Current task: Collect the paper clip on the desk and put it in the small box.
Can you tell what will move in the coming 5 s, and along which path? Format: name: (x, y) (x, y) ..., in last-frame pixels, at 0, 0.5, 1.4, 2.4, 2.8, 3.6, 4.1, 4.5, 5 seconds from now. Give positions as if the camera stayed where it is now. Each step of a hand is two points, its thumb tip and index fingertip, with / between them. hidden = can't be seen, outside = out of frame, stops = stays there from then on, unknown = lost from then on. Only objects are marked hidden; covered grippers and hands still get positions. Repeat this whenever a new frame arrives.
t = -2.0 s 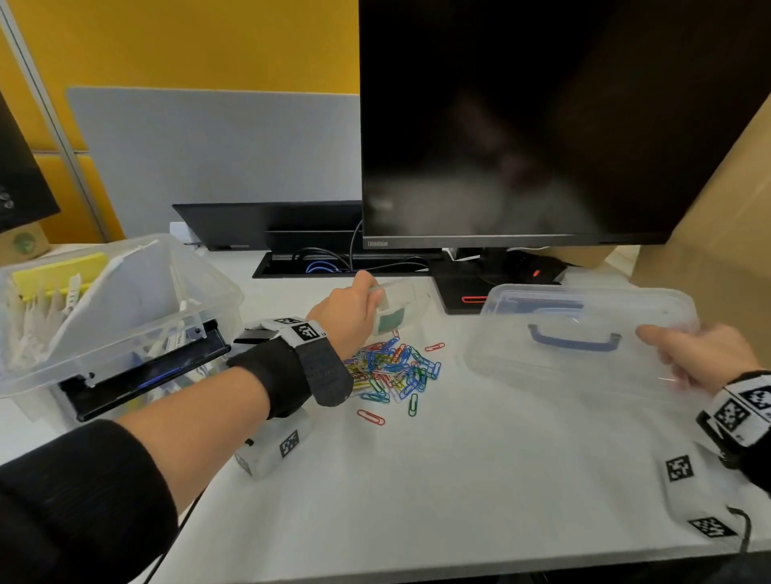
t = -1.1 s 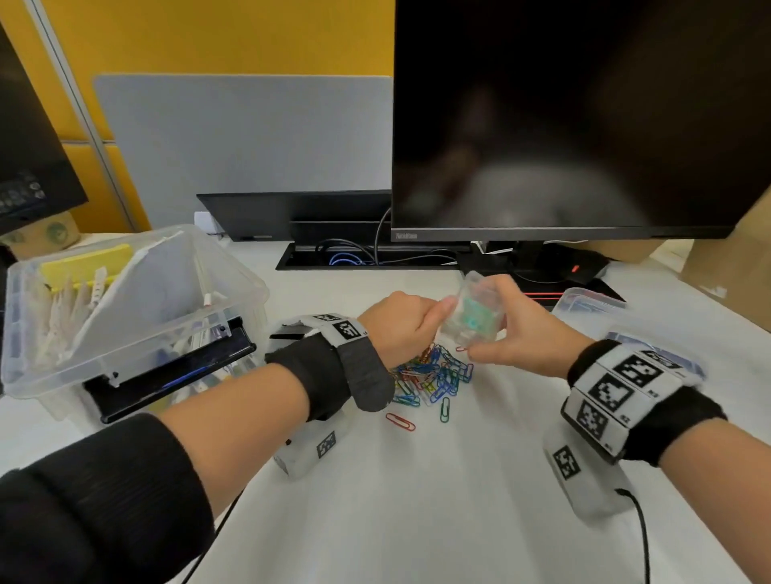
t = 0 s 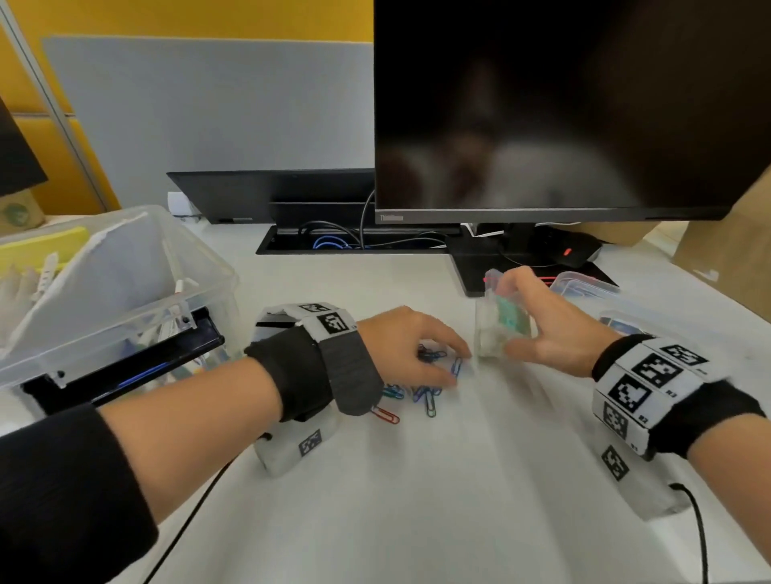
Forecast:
small clear hinged box: (502, 320) (499, 336) (481, 316) (481, 334) (480, 323) (486, 309) stops
bunch of colored paper clips: (422, 376) (392, 365) (405, 375) (422, 395) (422, 395) (436, 397) (392, 389) (392, 389) (405, 407)
left hand: (455, 376)/(470, 354) (376, 310)/(356, 310) (406, 383)/(423, 358) (469, 305)/(479, 296) (469, 322)/(451, 312) (467, 424)/(483, 387) (335, 342)/(319, 340) (403, 326)/(387, 324) (464, 383)/(479, 366)
right hand: (492, 349)/(495, 301) (508, 307)/(507, 316) (495, 313)/(481, 273) (484, 327)/(458, 287) (503, 318)/(474, 270) (515, 302)/(491, 260) stops

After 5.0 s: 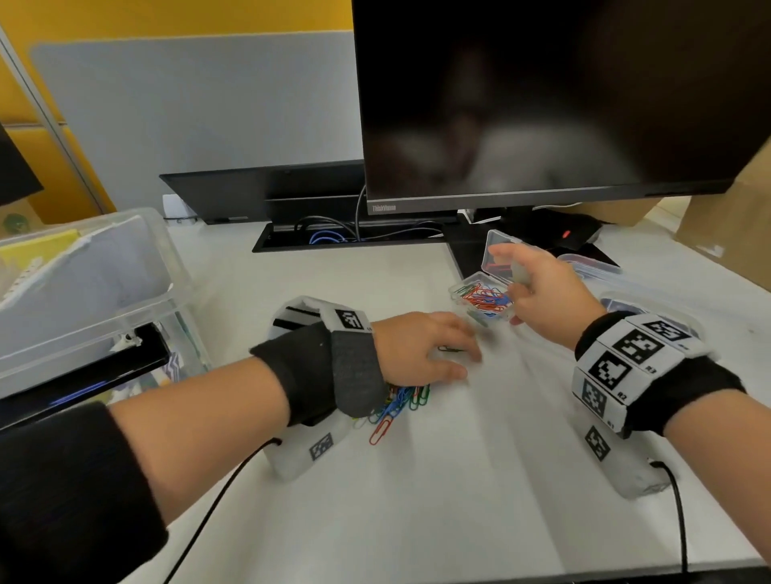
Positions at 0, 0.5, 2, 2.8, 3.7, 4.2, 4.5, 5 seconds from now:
small clear hinged box: (484, 295) (489, 310) (470, 321) (466, 340) (460, 342) (463, 333) stops
bunch of colored paper clips: (402, 397) (402, 383) (414, 391) (377, 375) (454, 340) (362, 383) (375, 390) (379, 399)
left hand: (462, 371)/(477, 353) (408, 423)/(439, 352) (431, 421)/(441, 413) (383, 389)/(398, 370) (451, 322)/(467, 313) (381, 333)/(340, 327) (392, 395)/(370, 364) (408, 425)/(417, 384)
right hand: (513, 288)/(488, 245) (508, 306)/(487, 260) (492, 309)/(467, 267) (478, 323)/(449, 285) (473, 324)/(442, 286) (475, 300)/(456, 276) (473, 304)/(458, 282) (478, 302)/(455, 283)

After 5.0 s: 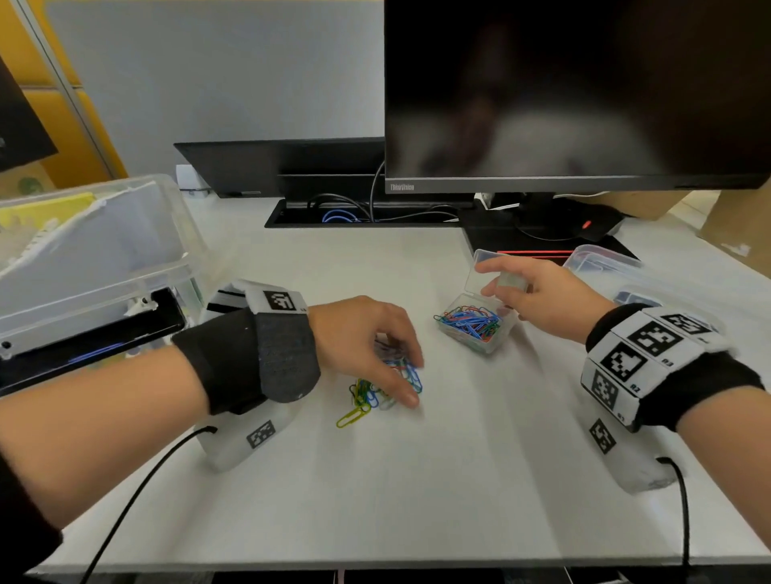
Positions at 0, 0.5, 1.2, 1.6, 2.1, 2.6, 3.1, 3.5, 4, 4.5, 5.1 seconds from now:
small clear hinged box: (476, 320) (463, 327) (466, 340) (467, 334) (463, 330) (463, 330) (463, 330) (463, 330) (463, 330) (463, 330) (459, 335)
bunch of colored paper clips: (389, 378) (388, 377) (455, 337) (461, 335) (462, 336) (404, 357) (413, 369) (403, 386) (367, 376) (388, 377) (457, 326)
green paper clip: hidden hidden hidden hidden (617, 428) (617, 428) (617, 428) (622, 458) hidden hidden hidden
left hand: (418, 405)/(428, 366) (390, 387)/(407, 363) (477, 323)/(483, 312) (460, 312)/(471, 312) (456, 318)/(462, 315) (419, 382)/(422, 346) (438, 402)/(451, 370) (429, 434)/(452, 395) (389, 438)/(409, 356) (386, 387)/(393, 368) (461, 312)/(462, 298)
right hand: (494, 287)/(471, 267) (492, 313)/(457, 274) (487, 322)/(446, 283) (487, 320)/(448, 277) (502, 297)/(481, 272) (603, 441)/(618, 404) (582, 420)/(581, 408) (579, 457)/(607, 439) (520, 393)/(526, 386) (468, 278)/(464, 280) (491, 299)/(469, 294)

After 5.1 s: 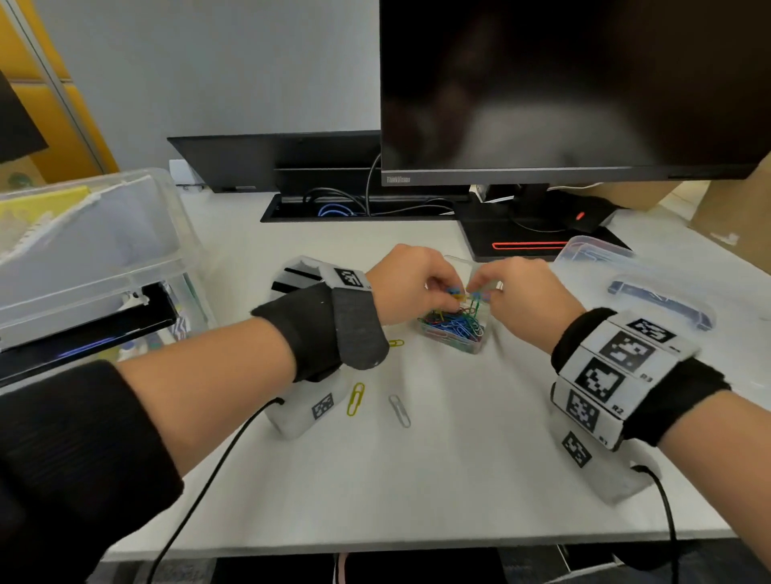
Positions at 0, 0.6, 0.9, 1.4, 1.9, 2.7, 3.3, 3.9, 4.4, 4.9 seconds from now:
small clear hinged box: (457, 325) (453, 321) (449, 321) (447, 324) (445, 326) (448, 324) (447, 325) (444, 326) stops
bunch of colored paper clips: (455, 315) (446, 328) stops
clear storage box with stationery: (90, 277) (90, 277) (90, 277) (90, 277) (90, 277) (64, 283) (76, 286) stops
yellow paper clip: (355, 399) (355, 399) (355, 399) (355, 399) (355, 399) (355, 399) (385, 391) (410, 398) (440, 311) hidden
yellow paper clip: (394, 343) (391, 340) (394, 327) (375, 337) (375, 337) (365, 382) (386, 389) (409, 396) (441, 307) hidden
left hand: (458, 302)/(460, 289) (394, 345)/(395, 333) (397, 331)/(397, 319) (452, 285)/(450, 282) (428, 301)/(434, 298) (357, 432)/(389, 381) (390, 399)/(390, 392) (416, 408)/(412, 401) (446, 316)/(446, 306) (446, 330)/(445, 321)
right hand: (488, 289)/(466, 285) (470, 308)/(462, 310) (472, 307)/(459, 300) (462, 309)/(453, 307) (459, 308)/(460, 313) (475, 305)/(457, 297) stops

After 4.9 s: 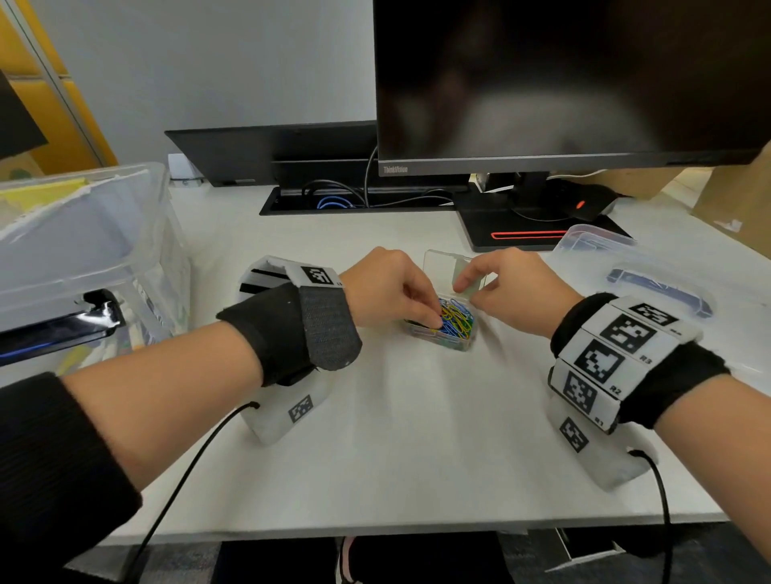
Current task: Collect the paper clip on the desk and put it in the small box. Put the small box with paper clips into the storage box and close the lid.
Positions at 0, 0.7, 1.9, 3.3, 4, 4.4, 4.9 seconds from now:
clear storage box with stationery: (82, 275) (82, 275) (82, 275) (82, 275) (82, 275) (82, 275) (120, 270)
left hand: (443, 319)/(442, 310) (424, 298)/(441, 297) (426, 338)/(432, 323) (435, 308)/(427, 296) unknown
right hand: (476, 290)/(454, 287) (468, 300)/(452, 297) (484, 270)/(460, 278) (443, 348)/(450, 295) unknown

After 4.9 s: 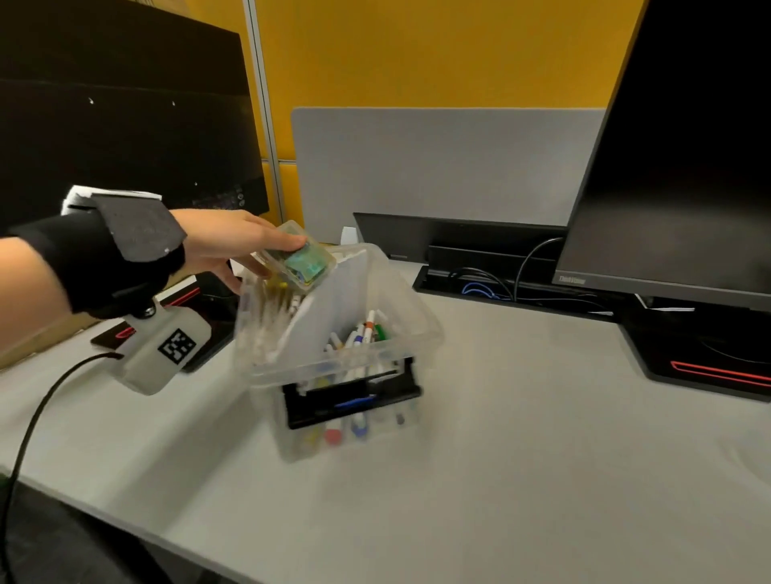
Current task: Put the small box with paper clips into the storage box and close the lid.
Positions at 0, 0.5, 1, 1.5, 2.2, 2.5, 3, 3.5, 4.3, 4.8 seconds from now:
clear storage box with stationery: (342, 346) (368, 349) (394, 351) stops

